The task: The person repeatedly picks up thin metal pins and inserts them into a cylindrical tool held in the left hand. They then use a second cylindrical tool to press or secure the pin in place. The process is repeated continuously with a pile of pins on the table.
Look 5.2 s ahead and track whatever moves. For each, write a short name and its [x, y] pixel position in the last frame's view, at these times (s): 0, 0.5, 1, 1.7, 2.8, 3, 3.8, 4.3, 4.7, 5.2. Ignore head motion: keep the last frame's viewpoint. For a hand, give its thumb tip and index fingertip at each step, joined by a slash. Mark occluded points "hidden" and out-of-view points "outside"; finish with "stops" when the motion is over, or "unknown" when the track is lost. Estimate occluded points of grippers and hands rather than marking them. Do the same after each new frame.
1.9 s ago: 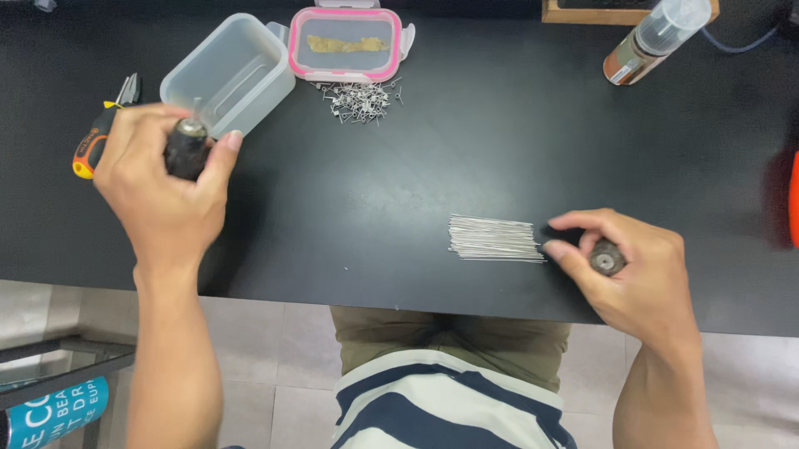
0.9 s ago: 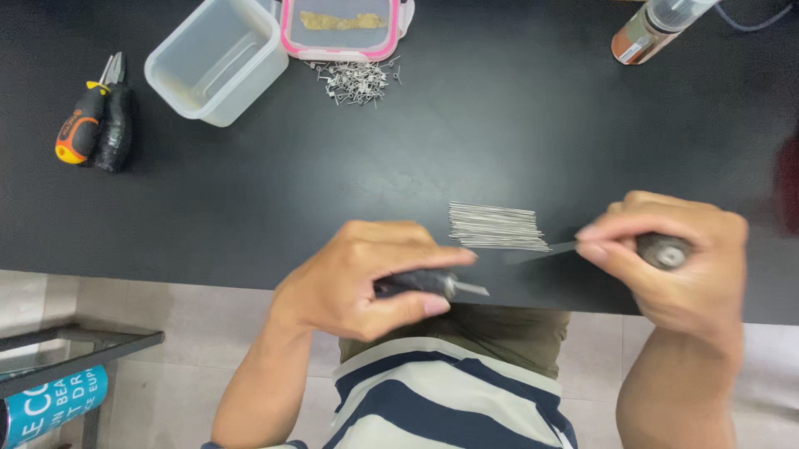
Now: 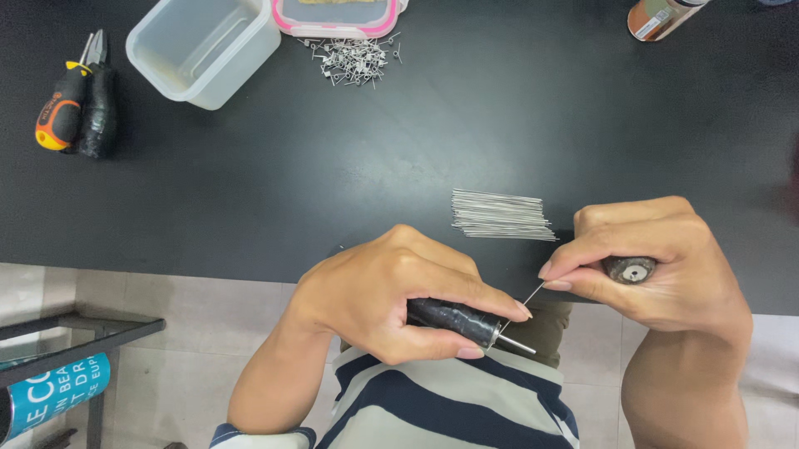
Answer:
black tool with thin metal shaft: [459, 321] [457, 318] [455, 317] [468, 269] [522, 295] [521, 293] [510, 280] [514, 283] [508, 274] [471, 269]
worn brown cylindrical tool with hole in its tip: [629, 268] [622, 269] [617, 266] [567, 267] [575, 286] [577, 282] [560, 266] [564, 266] [555, 265] [635, 223]
thin metal pin: [524, 303] [520, 305] [511, 312] [519, 222] [546, 332] [556, 322] [529, 300] [524, 282] [520, 269] [511, 262]
left hand: [483, 351]/[520, 314] [482, 349]/[515, 316] [482, 348]/[516, 312] [504, 291]/[511, 242] [524, 313]/[554, 246] [522, 305]/[544, 253] [510, 296]/[540, 210] [500, 296]/[537, 252] [503, 295]/[545, 190] [499, 286]/[517, 207]
right hand: [549, 274]/[550, 276] [544, 277]/[544, 278] [540, 272]/[541, 274] [548, 296]/[587, 249] [623, 266]/[578, 289] [576, 337]/[579, 245] [554, 287]/[551, 247] [608, 230]/[608, 283] [588, 250]/[601, 287] [589, 217]/[597, 186]

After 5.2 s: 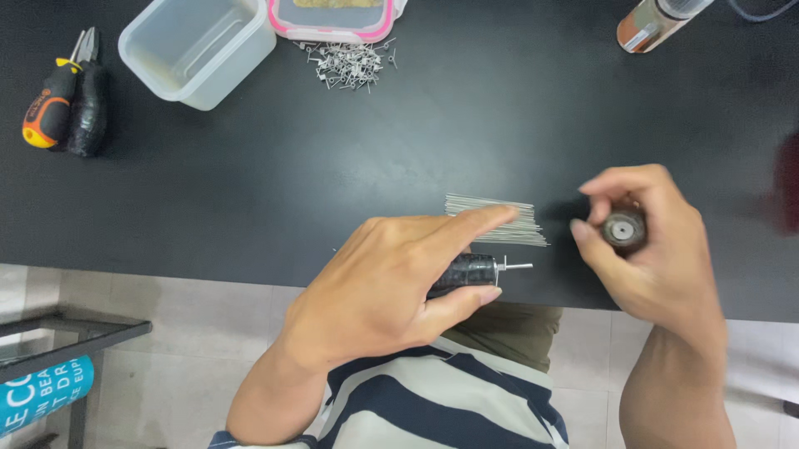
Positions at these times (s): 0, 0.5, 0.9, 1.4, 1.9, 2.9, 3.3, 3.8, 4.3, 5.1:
black tool with thin metal shaft: [464, 272] [438, 251] [322, 169] [400, 234] [463, 321] [464, 285] [467, 283] [476, 282] [513, 308] [498, 285]
worn brown cylindrical tool with hole in its tip: [624, 228] [605, 231] [587, 241] [614, 234] [639, 276] [573, 265] [572, 286] [549, 285] [563, 295] [545, 269]
thin metal pin: [503, 266] [477, 247] hidden hidden hidden hidden hidden hidden hidden hidden
thin metal pin: hidden hidden hidden hidden [520, 326] [515, 255] [513, 242] [513, 239] [530, 340] [507, 282]
left hand: [491, 289]/[510, 211] [461, 265]/[466, 231] [340, 182]/[312, 67] [437, 250]/[456, 213] [484, 357]/[540, 301] [497, 322]/[516, 262] [501, 304]/[512, 256] [505, 300]/[513, 256] [511, 320]/[547, 264] [489, 293]/[518, 248]
right hand: [579, 222]/[587, 191] [555, 207]/[561, 211] [520, 250]/[536, 193] [547, 211]/[547, 216] [563, 284]/[560, 281] [597, 271]/[596, 251] [548, 310]/[589, 286] [538, 305]/[578, 274] [615, 272]/[575, 314] [601, 263]/[529, 228]

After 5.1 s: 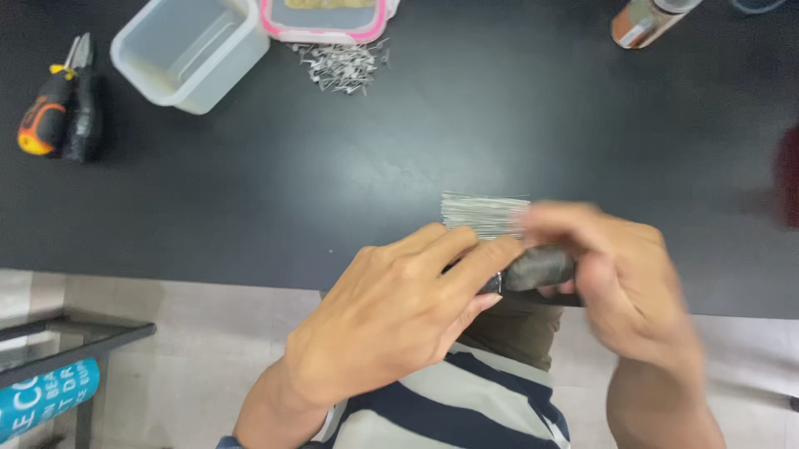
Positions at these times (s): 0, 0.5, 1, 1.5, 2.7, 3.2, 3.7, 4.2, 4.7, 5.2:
black tool with thin metal shaft: [492, 284] [490, 287] [487, 280] [458, 278] [351, 223] [399, 245] [455, 322] [455, 324] [464, 285] [471, 284]
worn brown cylindrical tool with hole in its tip: [539, 268] [540, 273] [533, 270] [614, 222] [583, 238] [642, 231] [628, 271] [623, 271] [566, 286] [543, 283]
thin metal pin: [501, 282] [506, 299] [502, 276] [495, 271] hidden hidden hidden hidden hidden hidden
thin metal pin: hidden hidden hidden hidden hidden [537, 217] [516, 319] [524, 302] [510, 244] [505, 239]
left hand: [483, 293]/[512, 248] [489, 304]/[517, 237] [488, 303]/[517, 196] [486, 301]/[498, 200] [382, 239]/[375, 135] [434, 261]/[455, 220] [471, 353]/[529, 299] [481, 354]/[514, 322] [497, 303]/[507, 257] [499, 299]/[505, 255]
right hand: [594, 262]/[523, 227] [535, 289]/[533, 258] [566, 251]/[580, 293] [583, 224]/[602, 197] [523, 227]/[527, 220] [560, 215]/[564, 217] [555, 281]/[550, 279] [547, 280]/[546, 275] [548, 316]/[583, 271] [533, 298]/[563, 276]

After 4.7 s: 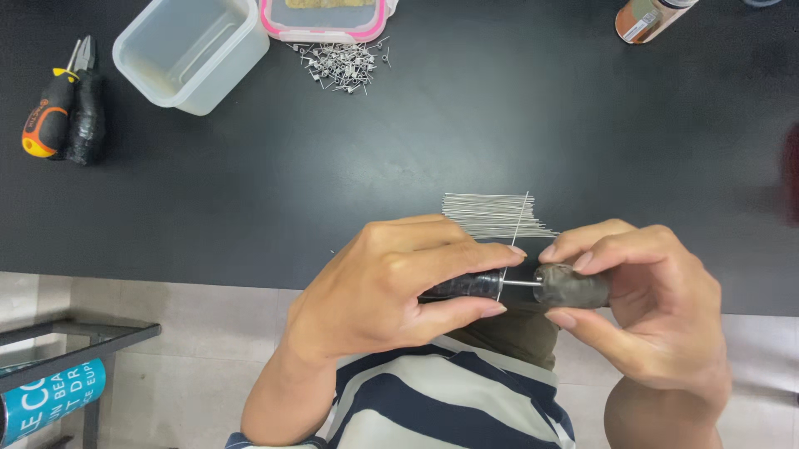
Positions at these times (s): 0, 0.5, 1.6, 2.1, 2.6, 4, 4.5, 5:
black tool with thin metal shaft: [467, 284] [474, 283] [501, 290] [504, 287] [492, 281] [418, 248] [354, 213] [401, 241]
worn brown cylindrical tool with hole in its tip: [571, 286] [547, 283] [552, 278] [551, 272] [539, 262] [607, 226] [597, 237] [642, 230]
thin metal pin: [513, 243] [508, 238] [521, 321] [517, 283] [502, 279] [451, 241] hidden hidden
left hand: [500, 303]/[511, 256] [502, 298]/[508, 254] [499, 301]/[520, 254] [502, 303]/[548, 216] [487, 293]/[514, 248] [437, 258]/[442, 232] [386, 224]/[377, 129] [438, 261]/[452, 217]
right hand: [552, 316]/[588, 270] [537, 298]/[568, 276] [550, 317]/[555, 259] [589, 252]/[587, 293] [589, 245]/[519, 251] [555, 202]/[563, 201] [535, 213]/[535, 219] [562, 212]/[569, 219]

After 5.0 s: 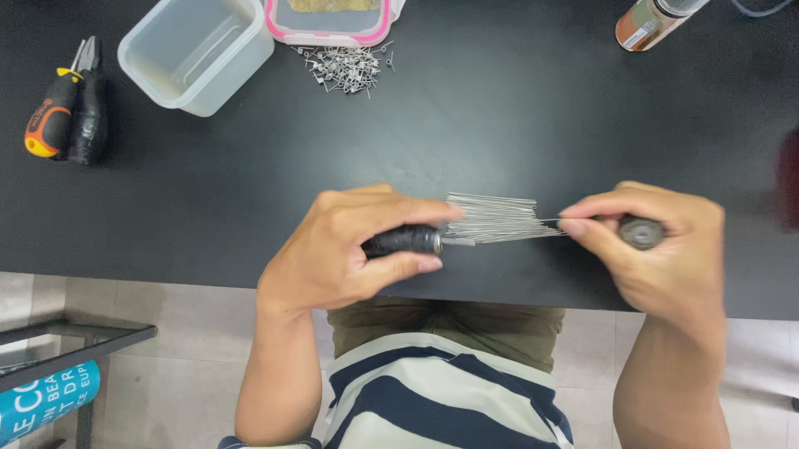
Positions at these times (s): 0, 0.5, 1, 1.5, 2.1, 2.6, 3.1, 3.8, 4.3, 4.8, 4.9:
black tool with thin metal shaft: [403, 241] [454, 321] [451, 324] [454, 323] [454, 314] [465, 279] [474, 285] [504, 292] [490, 284] stops
worn brown cylindrical tool with hole in its tip: [640, 232] [633, 266] [626, 264] [627, 262] [614, 249] [569, 284] [546, 286] [556, 278] [542, 272] stops
thin metal pin: [539, 221] [524, 313] [524, 306] [522, 304] [516, 289] [507, 242] [500, 241] [523, 323] [508, 283] [504, 280] [510, 284]
left hand: [440, 262]/[454, 218] [474, 353]/[529, 298] [479, 358]/[518, 318] [479, 357]/[518, 313] [485, 341]/[514, 306] [493, 303]/[507, 255] [498, 309]/[506, 259] [505, 306]/[524, 254] [492, 305]/[527, 203] [491, 295]/[517, 251] [495, 296]/[491, 263]
right hand: [562, 214]/[569, 221] [557, 279]/[559, 275] [549, 274]/[553, 274] [546, 269]/[557, 271] [562, 279]/[573, 216] [549, 312]/[586, 276] [535, 312]/[572, 275] [596, 331]/[552, 229] [557, 287]/[535, 251] [593, 248]/[524, 263] [541, 324]/[536, 244]

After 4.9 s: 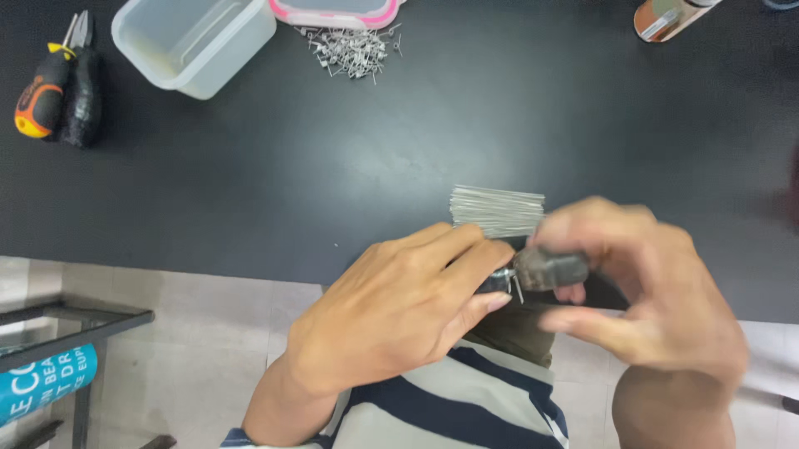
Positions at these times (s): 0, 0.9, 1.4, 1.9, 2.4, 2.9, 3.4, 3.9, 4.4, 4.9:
black tool with thin metal shaft: [497, 281] [453, 267] [391, 220] [375, 215] [403, 249] [463, 326] [464, 327] [457, 324] [458, 284] [475, 280]
worn brown cylindrical tool with hole in its tip: [551, 268] [612, 227] [599, 235] [619, 235] [670, 233] [641, 266] [638, 265] [635, 265] [581, 255] [549, 280]
thin metal pin: [517, 286] [492, 263] [420, 213] hidden hidden hidden hidden hidden hidden hidden
thin metal pin: hidden hidden hidden hidden [564, 223] [530, 315] [532, 307] [526, 308] [510, 259] [514, 238]
left hand: [500, 297]/[497, 263] [481, 279]/[481, 253] [414, 232]/[423, 206] [408, 231]/[414, 151] [440, 272]/[462, 230] [481, 359]/[541, 304] [486, 359]/[525, 326] [483, 357]/[520, 323] [493, 318]/[514, 261] [504, 300]/[515, 252]
right hand: [547, 327]/[544, 245] [560, 207]/[574, 201] [532, 237]/[551, 190] [557, 206]/[555, 213] [588, 216]/[596, 222] [564, 275]/[566, 276] [561, 273]/[562, 274] [556, 271]/[563, 275] [590, 258]/[607, 237] [541, 303]/[554, 289]

